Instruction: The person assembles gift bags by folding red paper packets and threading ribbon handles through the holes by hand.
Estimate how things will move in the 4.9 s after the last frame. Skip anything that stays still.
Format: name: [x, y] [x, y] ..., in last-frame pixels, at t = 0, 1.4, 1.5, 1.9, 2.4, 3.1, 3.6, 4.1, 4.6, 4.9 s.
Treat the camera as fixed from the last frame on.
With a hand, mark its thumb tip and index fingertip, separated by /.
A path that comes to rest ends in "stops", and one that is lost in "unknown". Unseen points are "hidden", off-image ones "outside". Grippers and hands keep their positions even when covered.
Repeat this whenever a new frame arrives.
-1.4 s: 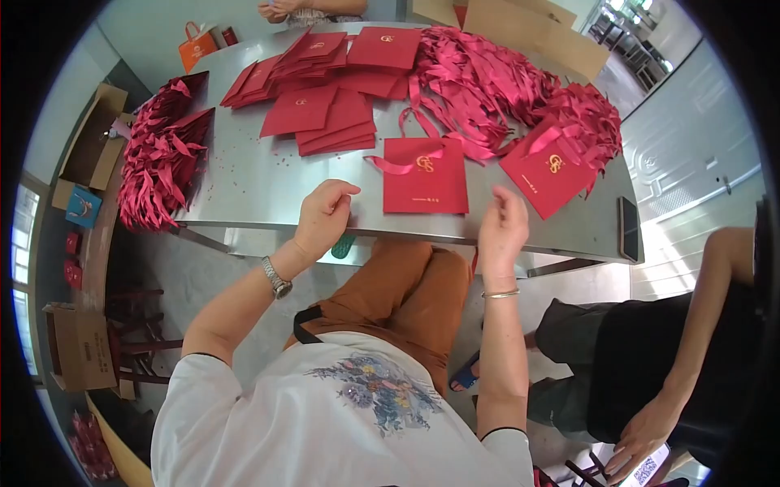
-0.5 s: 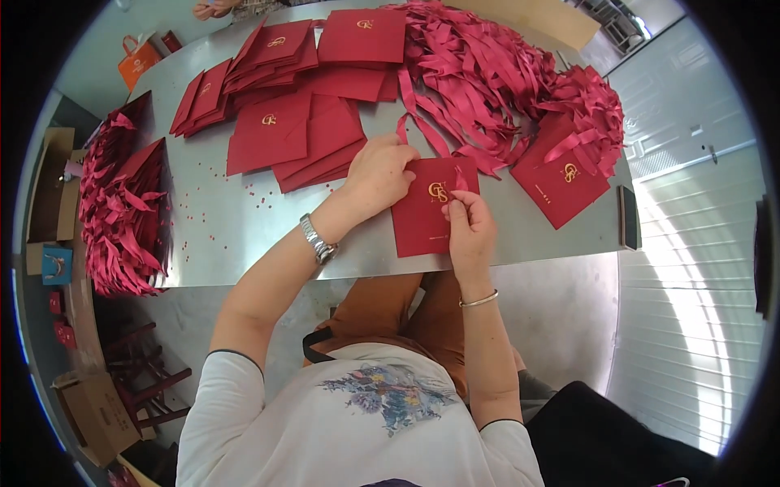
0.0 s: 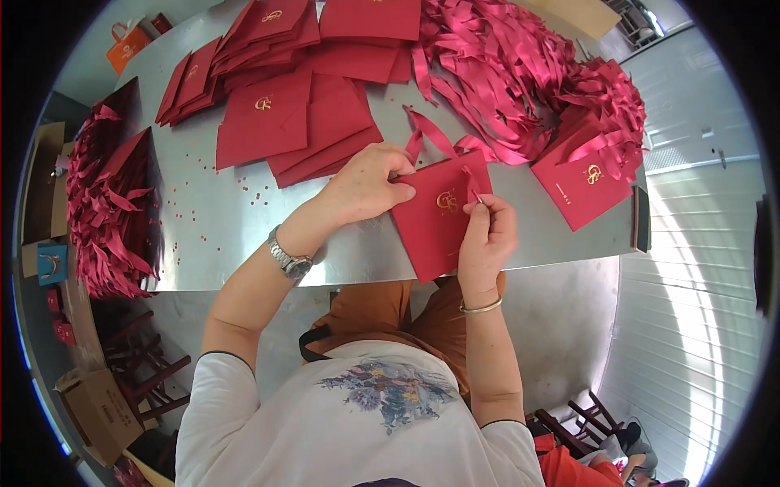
red gift bag with gold logo and ribbon handles: [441, 215] [430, 224] [431, 226] [430, 226] [432, 230] [427, 235] [420, 235] [420, 234] [428, 228] [434, 228]
pink satin ribbon handle: [473, 191] [452, 186] [453, 186] [455, 182] [477, 198] [465, 204] [461, 197] [459, 191] [462, 174] [470, 172]
left hand: [407, 191]/[407, 179] [404, 200]/[403, 194] [406, 200]/[406, 194] [406, 199]/[413, 192] [420, 187]/[424, 183] [416, 205]/[421, 191] [418, 203]/[422, 186] [414, 197]/[419, 184] [408, 192]/[410, 180] [412, 192]/[407, 176]
right hand: [478, 205]/[478, 197] [424, 202]/[430, 199] [425, 201]/[431, 199] [430, 197]/[437, 195] [455, 214]/[459, 209] [440, 214]/[445, 213] [435, 208]/[439, 207] [437, 199]/[441, 197] [426, 187]/[431, 191] [425, 186]/[433, 188]

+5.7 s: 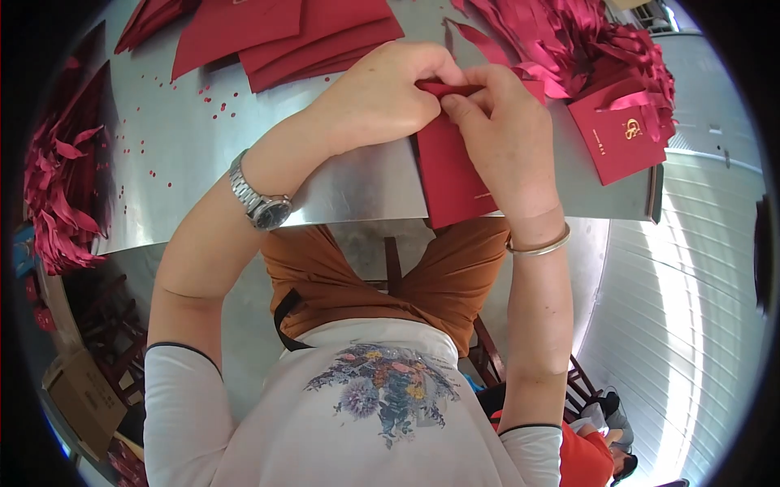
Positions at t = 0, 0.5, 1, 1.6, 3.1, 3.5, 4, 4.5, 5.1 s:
red gift bag with gold logo and ribbon handles: [473, 153] [479, 182] [488, 167] [475, 166] [478, 142] [582, 149] [615, 141] [625, 148] [625, 148]
pink satin ribbon handle: [517, 122] [525, 141] [461, 176] [433, 111] [503, 105] [621, 144] [654, 140] [664, 144] [664, 144]
flat red paper bag with gold logo: [238, 27] [238, 27] [238, 27] [238, 27] [238, 27] [238, 27] [238, 27] [238, 27] [272, 20]
left hand: [438, 93]/[456, 79] [436, 131]/[449, 132] [426, 122]/[430, 119] [368, 24]/[363, 23] [431, 151]/[405, 133] [532, 103]/[537, 77] [507, 167]/[523, 157] [449, 129]/[472, 115] [249, 34]/[224, 32]
right hand: [448, 99]/[463, 88] [437, 152]/[463, 144] [480, 196]/[513, 168] [458, 179]/[506, 136] [476, 160]/[529, 137] [592, 178]/[598, 168] [608, 160]/[620, 162] [626, 189]/[643, 193] [355, 24]/[385, 7]

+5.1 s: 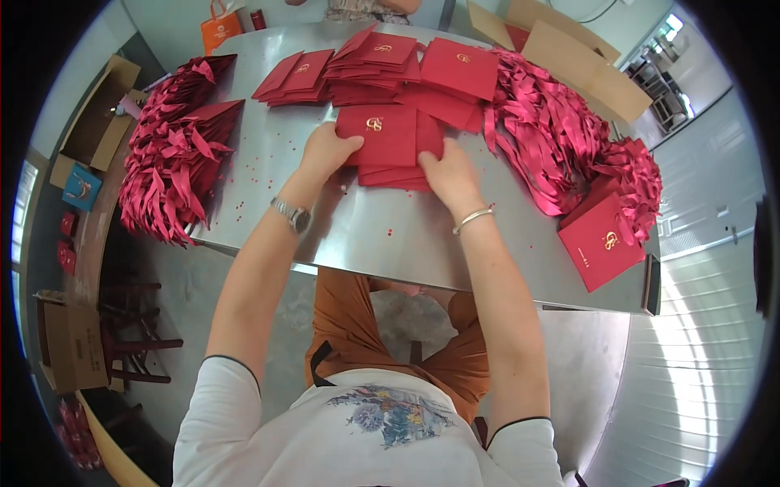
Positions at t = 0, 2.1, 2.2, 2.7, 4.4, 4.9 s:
flat red paper bag with gold logo: [377, 135] [368, 158] [383, 199] [459, 253] [476, 234] [482, 235]
left hand: [360, 139]/[340, 128] [332, 128]/[330, 122] [351, 164]/[347, 158] [450, 215]/[448, 200] [449, 268]/[458, 235] unknown
right hand: [428, 154]/[448, 144] [433, 211]/[440, 192] [461, 201]/[463, 191] [521, 179]/[522, 179] [477, 253]/[485, 254] [478, 253]/[485, 253]

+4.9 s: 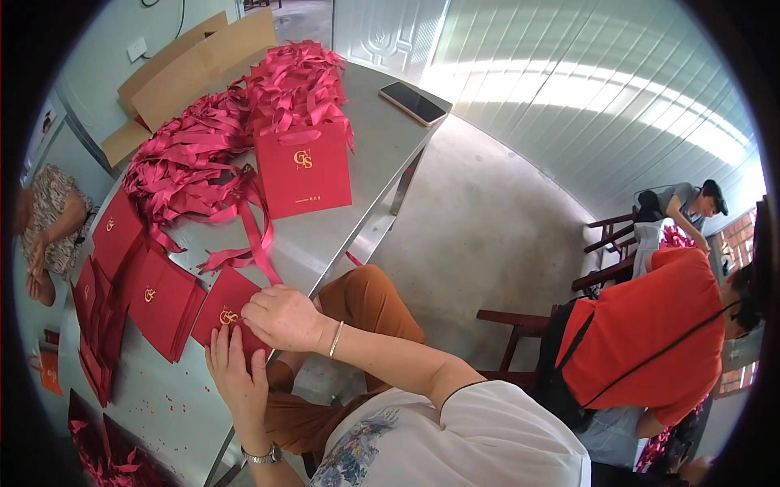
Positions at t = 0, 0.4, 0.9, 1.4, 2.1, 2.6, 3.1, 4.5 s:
pink satin ribbon: [353, 259] [353, 259] [352, 260] [353, 259] [356, 256] [345, 271] [345, 279] [462, 247]
right hand: [251, 322]/[252, 315] [251, 322]/[254, 316] [251, 322]/[252, 315] [252, 322]/[253, 315] [249, 325]/[253, 318] [248, 314]/[253, 306] [245, 309]/[249, 302] [290, 28]/[296, 24]

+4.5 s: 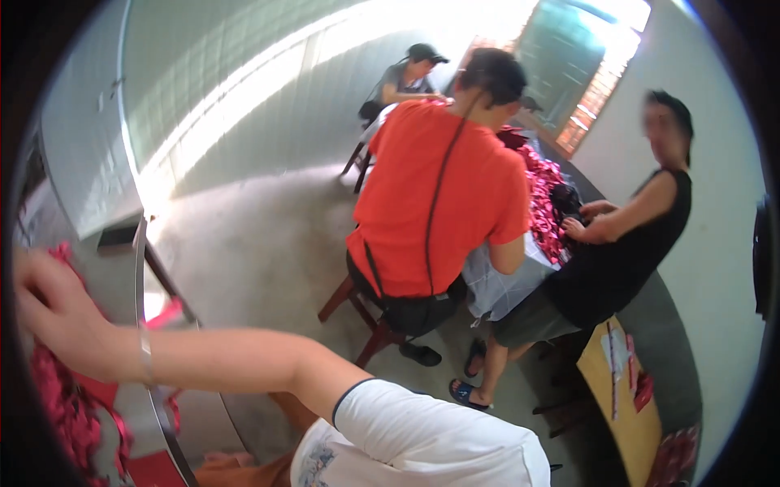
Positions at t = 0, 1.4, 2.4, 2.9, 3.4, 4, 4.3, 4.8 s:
pink satin ribbon: [163, 317] [297, 383] [304, 375] [297, 379] stops
left hand: outside [203, 467]/[183, 463] [299, 418]/[297, 416] unknown

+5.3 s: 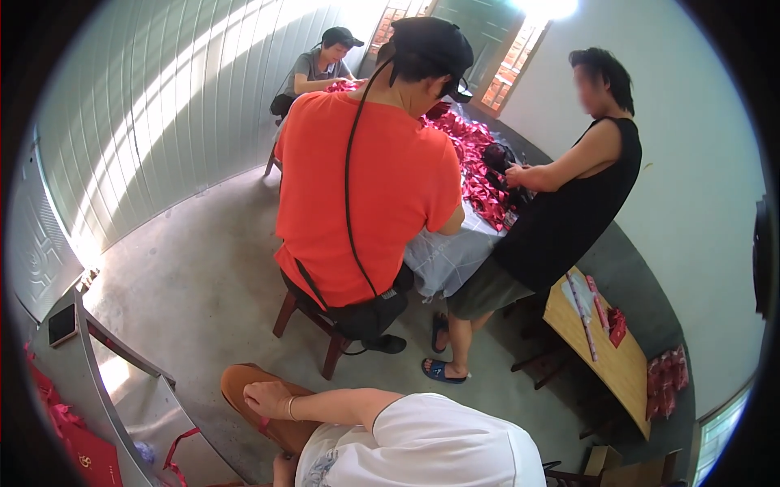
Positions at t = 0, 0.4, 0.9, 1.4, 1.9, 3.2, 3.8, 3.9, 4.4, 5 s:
pink satin ribbon: [263, 422] [265, 423] [265, 422] [263, 424] [264, 426] outside outside hidden outside hidden
right hand: [248, 398]/[252, 397] [249, 399]/[253, 397] [248, 398]/[252, 397] [247, 399]/[251, 398] [248, 400]/[252, 399] outside outside outside outside outside

